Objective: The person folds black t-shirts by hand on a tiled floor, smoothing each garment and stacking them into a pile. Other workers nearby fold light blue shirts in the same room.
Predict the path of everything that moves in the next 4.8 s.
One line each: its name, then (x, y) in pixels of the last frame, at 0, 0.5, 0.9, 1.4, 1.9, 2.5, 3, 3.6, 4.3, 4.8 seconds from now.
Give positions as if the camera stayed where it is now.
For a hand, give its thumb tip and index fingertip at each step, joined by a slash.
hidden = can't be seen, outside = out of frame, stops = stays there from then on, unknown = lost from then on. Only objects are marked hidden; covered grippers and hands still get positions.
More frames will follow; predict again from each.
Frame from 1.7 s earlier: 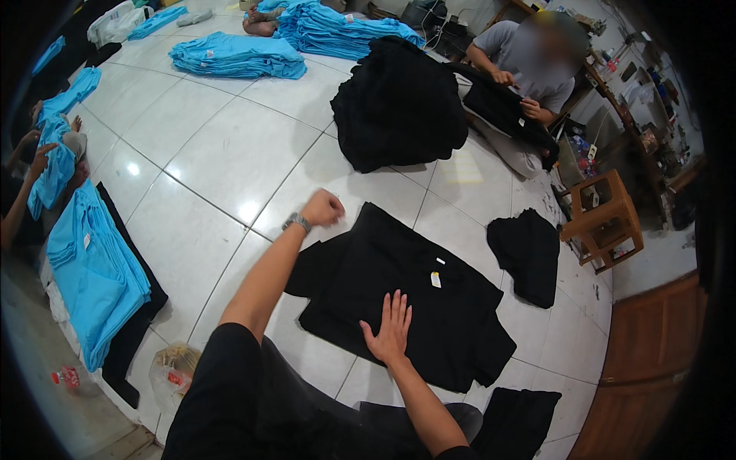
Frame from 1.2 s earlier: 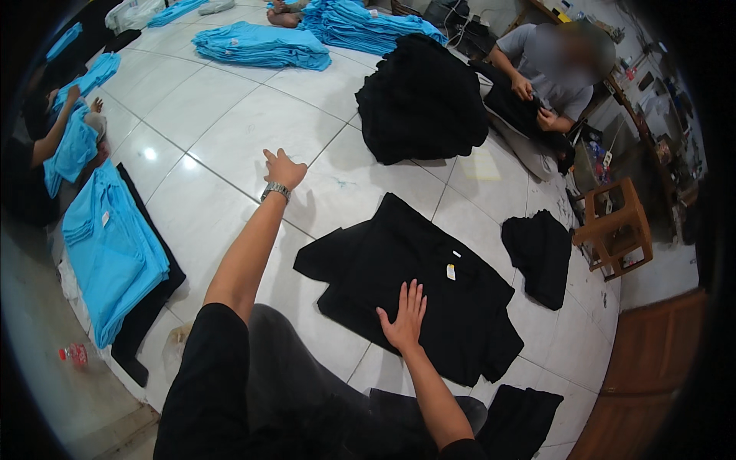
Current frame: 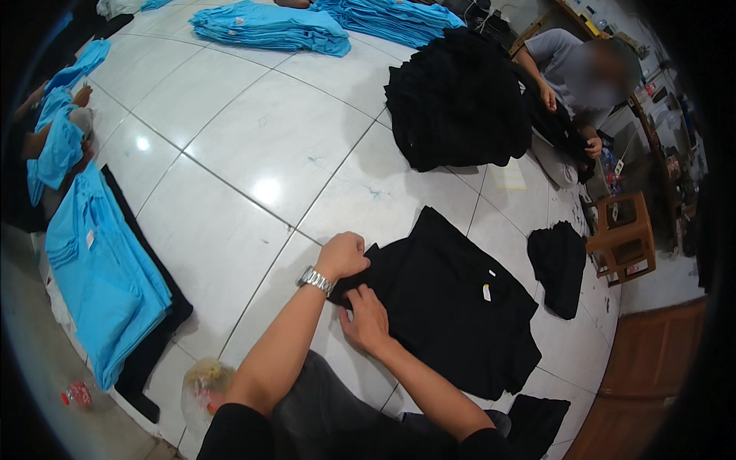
stack of black t-shirts with tag: (446, 305) (447, 303) (451, 305) (460, 310) (452, 308) stops
left hand: (361, 261)/(356, 258) (371, 252)/(368, 238) (338, 215)/(338, 207) (422, 248)/(428, 235) (408, 296)/(404, 262) (399, 315)/(405, 271) (415, 320)/(431, 293) (491, 325)/(500, 309) (509, 311)/(513, 302) (516, 309)/(501, 310)
right hand: (343, 310)/(348, 297) (341, 305)/(346, 298) (353, 306)/(356, 298) (396, 320)/(402, 311) (409, 327)/(410, 330) (403, 332)/(437, 292) (523, 361)/(536, 361) (493, 375)/(498, 366) (513, 359)/(512, 364) (510, 372)/(512, 362)

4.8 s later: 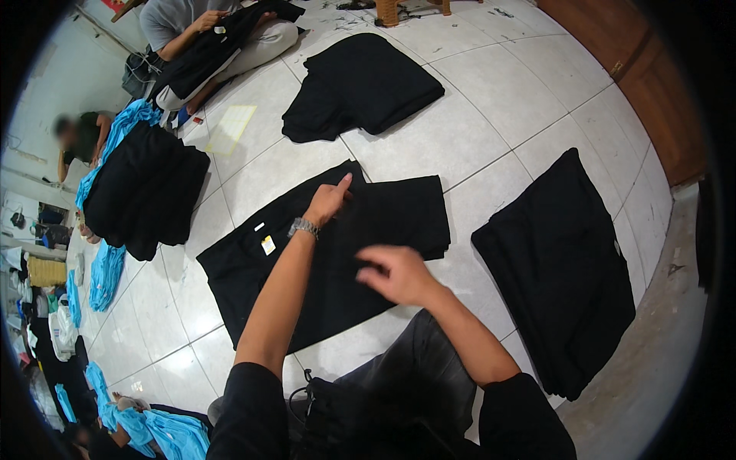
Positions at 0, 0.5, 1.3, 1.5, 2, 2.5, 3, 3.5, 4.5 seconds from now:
left hand: (353, 184)/(351, 200) (354, 185)/(351, 186) (313, 256)/(318, 240) (310, 251)/(309, 244) (312, 247)/(308, 239) (309, 245)/(305, 241) (339, 265)/(326, 240) (362, 241)/(356, 211) (428, 180)/(427, 172)
right hand: (369, 271)/(370, 253) (389, 268)/(390, 260) (343, 239)/(340, 215) (344, 240)/(343, 212) (343, 234)/(342, 212) (343, 234)/(342, 212) (344, 235)/(341, 210) (431, 236)/(443, 226) (429, 240)/(440, 236)

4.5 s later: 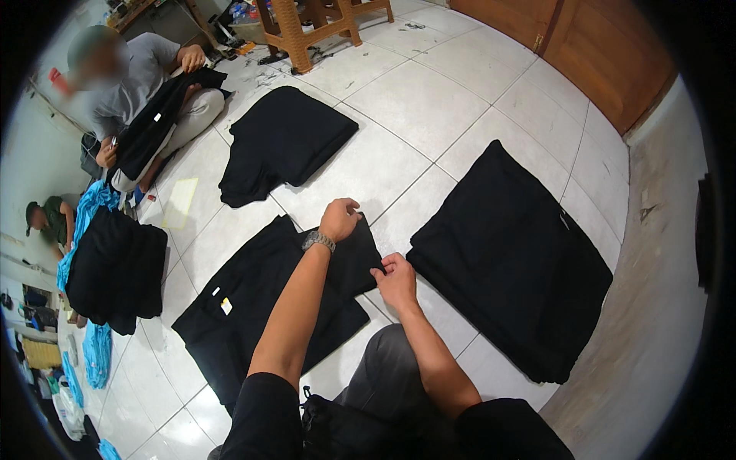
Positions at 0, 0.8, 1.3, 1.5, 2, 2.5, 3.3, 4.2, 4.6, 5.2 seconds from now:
left hand: (358, 215)/(357, 207) (265, 279)/(262, 280) (311, 265)/(303, 243) (314, 258)/(306, 239) (359, 227)/(347, 226) (326, 217)/(324, 212) (269, 234)/(274, 239) (317, 310)/(300, 282) (329, 268)/(315, 246) (345, 209)/(346, 205)
right hand: (370, 270)/(382, 264) (312, 332)/(311, 315) (332, 311)/(336, 298) (361, 273)/(370, 265) (368, 272)/(379, 270) (361, 271)/(370, 268) (347, 293)/(338, 274) (327, 304)/(325, 296) (374, 266)/(383, 257) (365, 274)/(376, 277)

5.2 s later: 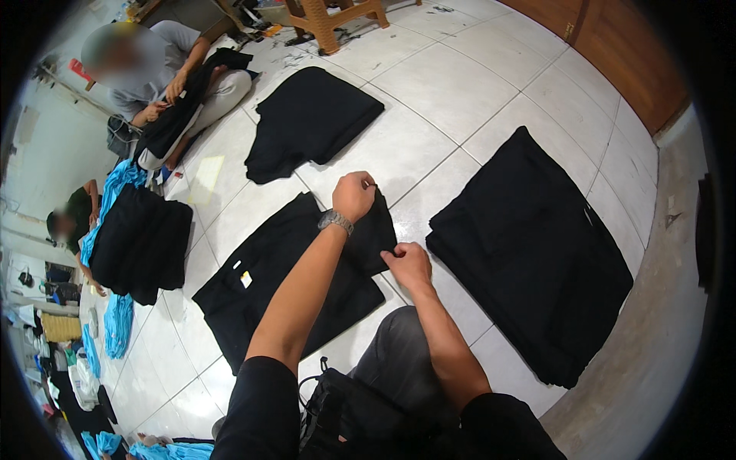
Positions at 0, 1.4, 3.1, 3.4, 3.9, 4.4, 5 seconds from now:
stack of black t-shirts with tag: (293, 282) (289, 283) (288, 298) (281, 290) (281, 290) (282, 297) (275, 301)
left hand: (368, 188)/(369, 185) (339, 289)/(310, 258) (289, 225)/(293, 218) (296, 248)/(294, 232) (307, 294)/(280, 265) (237, 355)/(234, 358) (248, 352)/(250, 348)
right hand: (384, 254)/(396, 258) (346, 290)/(344, 275) (344, 276)/(342, 270) (327, 286)/(325, 280) (340, 294)/(334, 286) (352, 257)/(371, 236) (349, 263)/(351, 254)

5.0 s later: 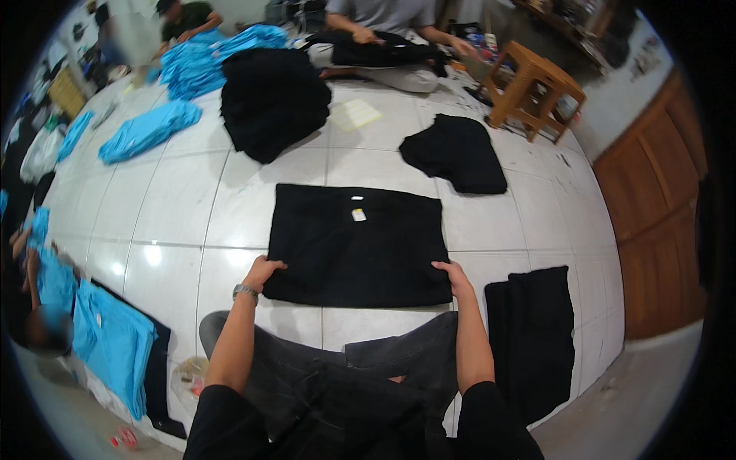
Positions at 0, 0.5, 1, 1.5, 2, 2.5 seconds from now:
stack of black t-shirts with tag: (358, 246) (465, 327) (591, 335) (540, 343) stops
left hand: (285, 266)/(282, 264) (342, 217)/(355, 188) (567, 255)/(567, 240) (527, 278)/(525, 266) (523, 281)/(503, 273) (518, 287)/(499, 277)
right hand: (433, 263)/(430, 259) (524, 332)/(524, 319) (584, 415)/(588, 417) (536, 421)/(539, 422) (524, 421)/(528, 428) (523, 431)/(527, 432)

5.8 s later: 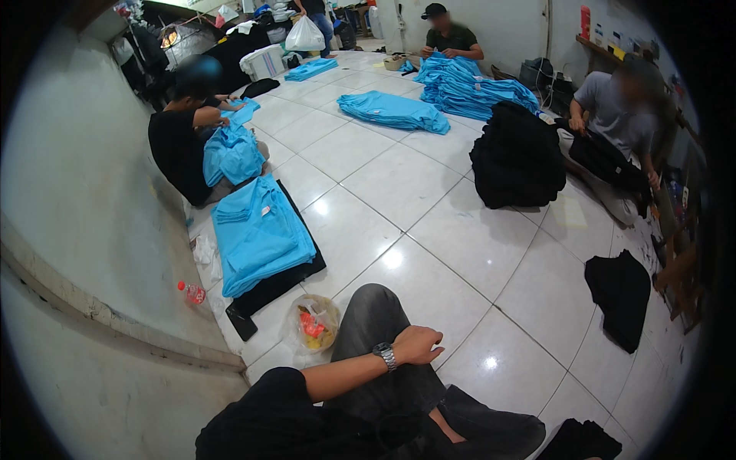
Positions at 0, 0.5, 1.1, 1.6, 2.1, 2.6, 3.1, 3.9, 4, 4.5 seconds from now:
loosely folded black t-shirt bundle: hidden hidden hidden (528, 146) (530, 151) (545, 163) (524, 348) (525, 351) (526, 349) (531, 333)
left hand: (442, 349)/(434, 344) (438, 350)/(429, 343) (439, 355)/(430, 350) (451, 360)/(435, 358) (450, 359)/(443, 360) (461, 353)/(443, 351) (447, 353)/(434, 345) (476, 384)/(495, 362) (489, 394)/(509, 368) (525, 295)/(529, 301)

